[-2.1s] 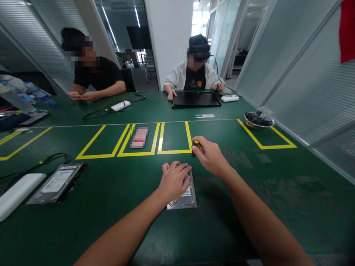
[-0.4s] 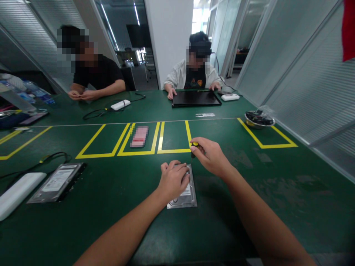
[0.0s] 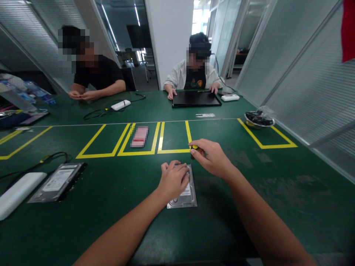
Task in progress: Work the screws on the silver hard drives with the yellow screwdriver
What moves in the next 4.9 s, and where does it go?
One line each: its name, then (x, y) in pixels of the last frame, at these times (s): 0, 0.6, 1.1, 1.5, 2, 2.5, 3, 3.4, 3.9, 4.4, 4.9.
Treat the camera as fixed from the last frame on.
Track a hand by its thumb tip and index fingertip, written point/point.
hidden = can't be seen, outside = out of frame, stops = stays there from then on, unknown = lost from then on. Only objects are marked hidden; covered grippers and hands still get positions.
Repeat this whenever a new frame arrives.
right hand: (192, 151)/(188, 147) (194, 150)/(190, 146) (196, 149)/(188, 147) (195, 149)/(189, 146) (197, 148)/(189, 146) (199, 149)/(188, 145) (196, 149)/(188, 144) stops

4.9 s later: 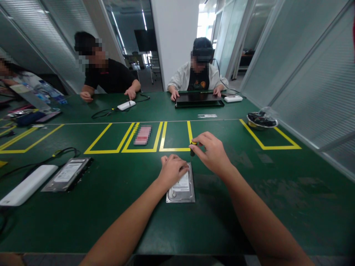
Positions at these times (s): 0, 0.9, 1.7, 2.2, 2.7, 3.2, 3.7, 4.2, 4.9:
left hand: (189, 168)/(187, 168) (189, 168)/(187, 168) (188, 168)/(187, 168) (188, 169)/(186, 169) (188, 167)/(187, 159) stops

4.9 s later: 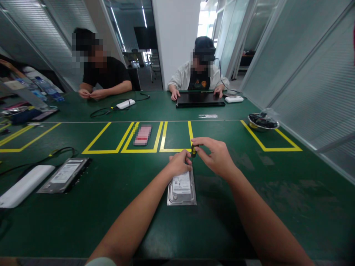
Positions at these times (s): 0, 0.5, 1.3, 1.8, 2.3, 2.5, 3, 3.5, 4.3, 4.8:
yellow and black screwdriver: (194, 151) (195, 152) (195, 152) (194, 152) (194, 152) (195, 151) (208, 147) (207, 163) (210, 167) (211, 170)
left hand: (190, 168)/(190, 159) (190, 168)/(190, 159) (190, 168)/(190, 159) (190, 168)/(190, 159) (190, 168)/(190, 158) (185, 166)/(184, 157) (164, 168)/(164, 166) (164, 167)/(164, 165) (166, 169)/(165, 167) (166, 169)/(165, 168)
right hand: (198, 148)/(192, 145) (199, 149)/(192, 142) (196, 148)/(193, 146) (197, 148)/(193, 146) (195, 151)/(193, 145) (195, 150)/(193, 143) (206, 148)/(205, 145) (209, 166)/(209, 166) (207, 172)/(211, 164) (185, 200)/(182, 182)

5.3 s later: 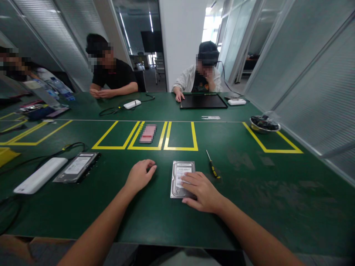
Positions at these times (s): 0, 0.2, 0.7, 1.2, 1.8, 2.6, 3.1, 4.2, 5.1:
left hand: (155, 166)/(154, 165) (131, 168)/(128, 167) (97, 161)/(96, 159) stops

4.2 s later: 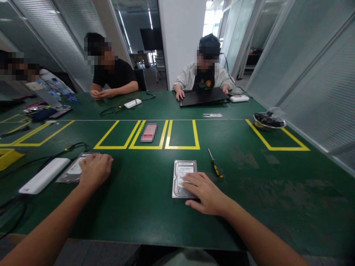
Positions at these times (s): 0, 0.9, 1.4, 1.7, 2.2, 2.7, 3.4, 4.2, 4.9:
left hand: (112, 160)/(110, 160) (172, 163)/(173, 165) (169, 169)/(171, 169) (168, 169)/(169, 170) (173, 175)/(174, 178) (173, 176)/(175, 178) stops

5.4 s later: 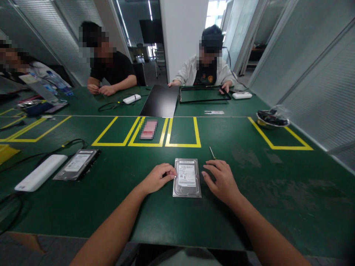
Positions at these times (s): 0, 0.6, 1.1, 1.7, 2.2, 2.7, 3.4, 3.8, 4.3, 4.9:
yellow and black screwdriver: (214, 157) (214, 160) (216, 162) (218, 159) hidden hidden (167, 165) stops
right hand: (205, 173)/(202, 168) (215, 169)/(216, 162) (220, 168)/(220, 164) (229, 152)/(232, 145) (197, 162)/(197, 153) (183, 165)/(181, 158) (179, 164)/(177, 158) stops

